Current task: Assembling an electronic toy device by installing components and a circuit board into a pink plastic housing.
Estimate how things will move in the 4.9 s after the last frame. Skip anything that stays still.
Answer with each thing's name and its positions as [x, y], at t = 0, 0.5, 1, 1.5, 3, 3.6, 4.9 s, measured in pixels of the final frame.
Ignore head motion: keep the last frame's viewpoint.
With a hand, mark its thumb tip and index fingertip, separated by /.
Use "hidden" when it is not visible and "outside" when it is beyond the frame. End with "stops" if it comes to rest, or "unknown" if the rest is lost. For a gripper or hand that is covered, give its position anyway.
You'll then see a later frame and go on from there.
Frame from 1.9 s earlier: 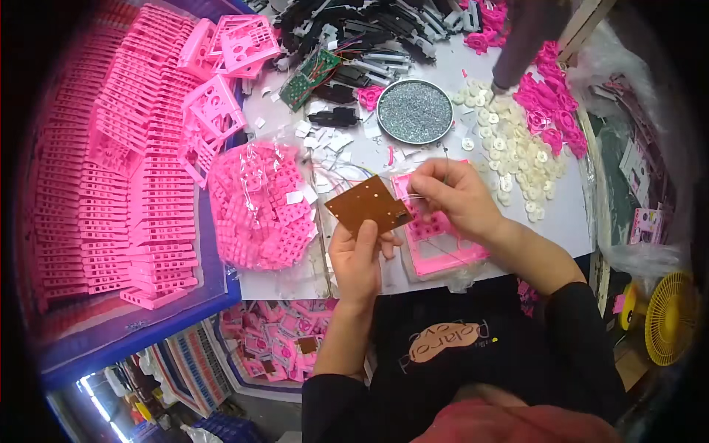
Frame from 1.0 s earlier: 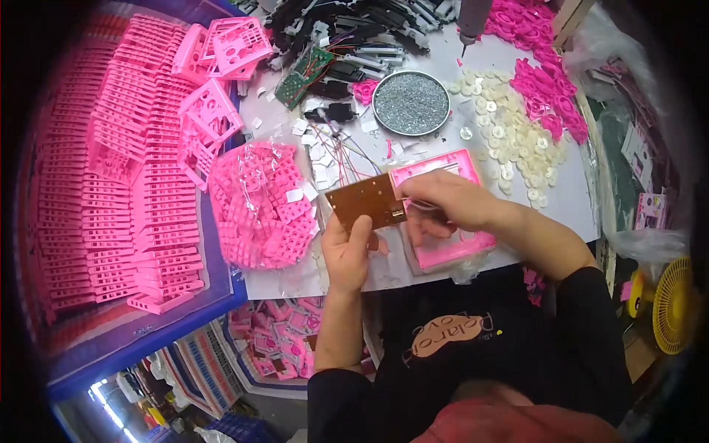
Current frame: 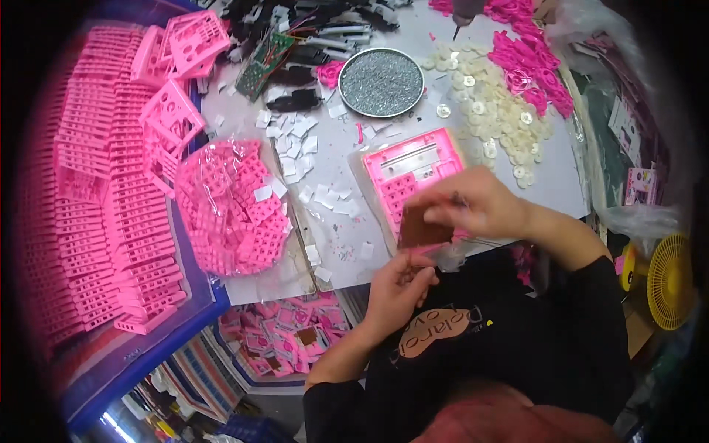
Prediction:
brown circuit board with wires: [424, 226] [408, 201] [395, 192] [400, 195] [407, 194] [400, 193] [400, 194]
dark electric screwdriver: [468, 10] [468, 10] [468, 10] [468, 10] [468, 10] [505, 160] [525, 87]
left hand: [425, 273]/[430, 261] [396, 271]/[388, 252] [419, 246]/[409, 218] [364, 92]/[359, 92] [412, 225]/[409, 218] [414, 222]/[410, 217] [365, 96]/[355, 94]
right hand: [428, 224]/[415, 208] [403, 193]/[392, 179] [426, 216]/[401, 187] [429, 227]/[406, 199] [548, 45]/[541, 1] [423, 218]/[423, 186] [448, 136]/[441, 109]

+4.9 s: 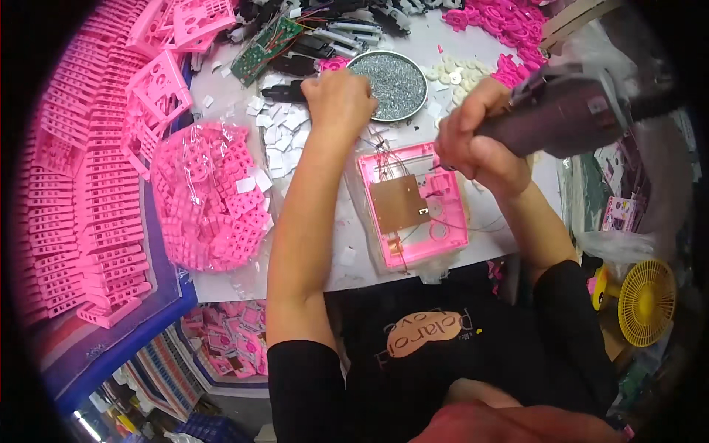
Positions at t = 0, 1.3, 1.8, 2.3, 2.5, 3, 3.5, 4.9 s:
dark electric screwdriver: [554, 117] [550, 179] [556, 198] [514, 209] [502, 229] [546, 217] [549, 229] [534, 230]
left hand: [369, 95]/[359, 92] [411, 225]/[400, 218] [413, 222]/[398, 219] [378, 237]/[387, 220] [378, 236]/[386, 221] [409, 236]/[404, 229] [406, 240]/[402, 235] [392, 250]/[394, 242]
right hand: [470, 148]/[464, 121] [447, 221]/[453, 183] [439, 229]/[452, 188] [413, 238]/[429, 215] [407, 243]/[421, 230] [454, 250]/[457, 219] [455, 262]/[461, 225] [434, 279]/[432, 247]

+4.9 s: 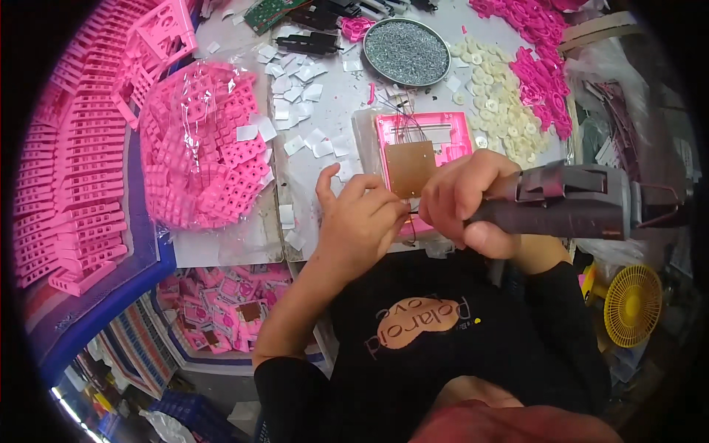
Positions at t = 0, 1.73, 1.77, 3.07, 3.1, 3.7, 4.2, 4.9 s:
dark electric screwdriver: [559, 206] [482, 95] [487, 89] hidden hidden [484, 49] stops
left hand: [398, 220]/[403, 210] [411, 242]/[386, 208] [409, 241]/[385, 208] [412, 208]/[415, 202] [413, 208]/[415, 202] [404, 200]/[408, 191] [409, 205]/[409, 197] [403, 204]/[403, 201]
right hand: [470, 242]/[468, 207] [384, 148]/[395, 119] [390, 141]/[395, 108] [429, 201]/[433, 194] [429, 200]/[433, 194] [433, 201]/[438, 196] [433, 196]/[438, 190] [425, 203]/[422, 189]

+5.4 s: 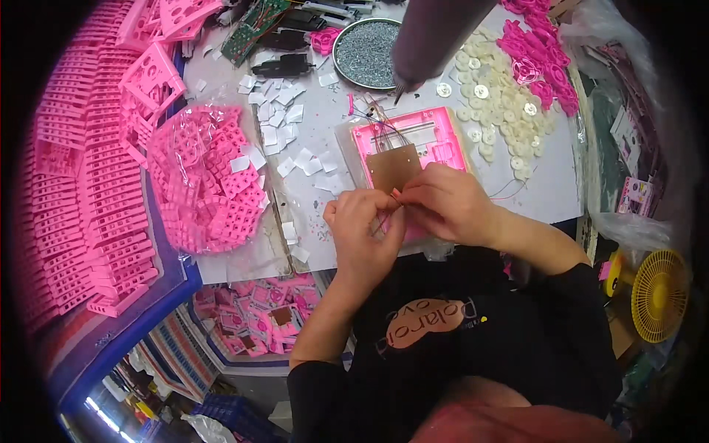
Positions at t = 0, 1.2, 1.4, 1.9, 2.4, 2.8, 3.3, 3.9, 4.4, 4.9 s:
left hand: [400, 213]/[395, 208] [393, 192]/[393, 195] [396, 203]/[395, 192] [397, 211]/[401, 204] [344, 227]/[341, 229] [383, 182]/[393, 191] [400, 234]/[410, 220] [430, 236]/[437, 225] [427, 247]/[455, 225] [435, 249]/[455, 220]
right hand: [414, 210]/[406, 198] [415, 217]/[407, 208] [421, 220]/[413, 210] [425, 228]/[412, 218] [419, 225]/[404, 207] [421, 240]/[400, 221] [430, 216]/[419, 203] [462, 226]/[465, 211] [458, 226]/[459, 215] [483, 231]/[466, 210]

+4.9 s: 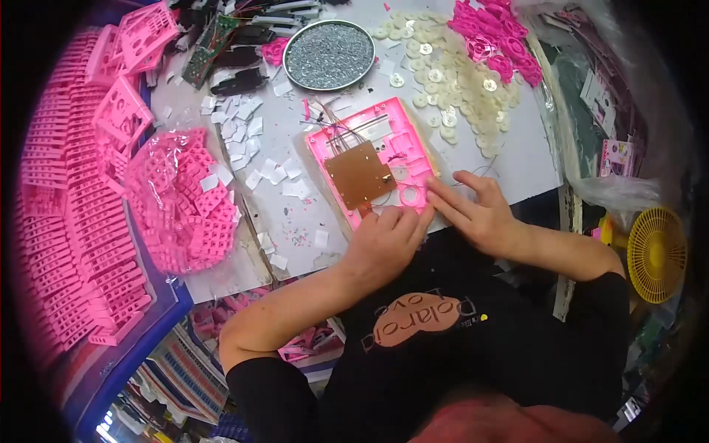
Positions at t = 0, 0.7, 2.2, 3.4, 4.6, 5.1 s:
left hand: [411, 239]/[426, 208] [340, 126]/[323, 106] [371, 143]/[368, 139] [366, 141]/[356, 136] [314, 117]/[308, 114] [340, 130]/[336, 124]
right hand: [458, 215]/[435, 196] [362, 143]/[362, 134] [403, 170]/[402, 161] [382, 147]/[385, 136] [400, 156]/[384, 146] [385, 146]/[376, 136]

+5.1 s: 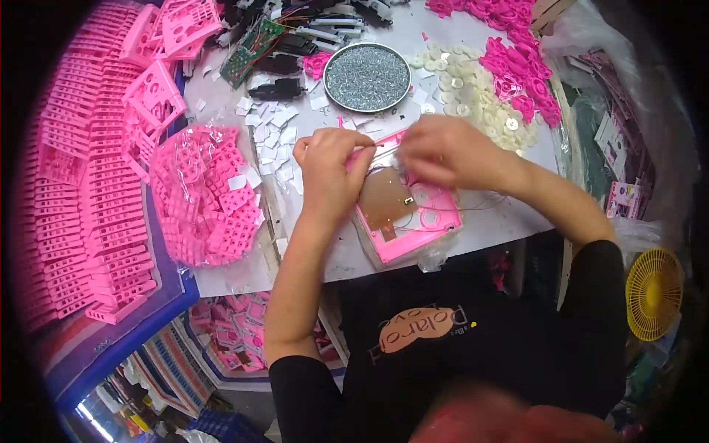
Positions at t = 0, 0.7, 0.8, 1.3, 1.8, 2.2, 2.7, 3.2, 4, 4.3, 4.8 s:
dark electric screwdriver: [479, 35] [479, 35] [479, 35] [479, 35] [479, 35] [479, 35] [479, 35] [494, 28] [519, 17] [582, 174] [574, 155]
black and grey plastic mechanism: hidden hidden hidden [389, 15] [394, 197] [390, 198] [377, 213] [382, 210] [391, 198] [391, 198] [397, 192]
left hand: [371, 151]/[367, 145] [374, 177]/[375, 173] [377, 181]/[379, 178] [368, 188]/[366, 185] [361, 189]/[358, 185] [366, 196]/[368, 188] [368, 196]/[366, 189] [372, 189]/[366, 185] [375, 97]/[364, 100] [388, 204]/[388, 199] [382, 192]/[369, 185]
right hand: [411, 172]/[404, 162] [406, 182]/[382, 163] [406, 161]/[378, 144] [410, 19]/[407, 5] [429, 171]/[417, 150] [416, 204]/[393, 177] [401, 218]/[387, 198] [408, 214]/[390, 192] [469, 10]/outside [478, 234]/[443, 163] [462, 207]/[436, 146]

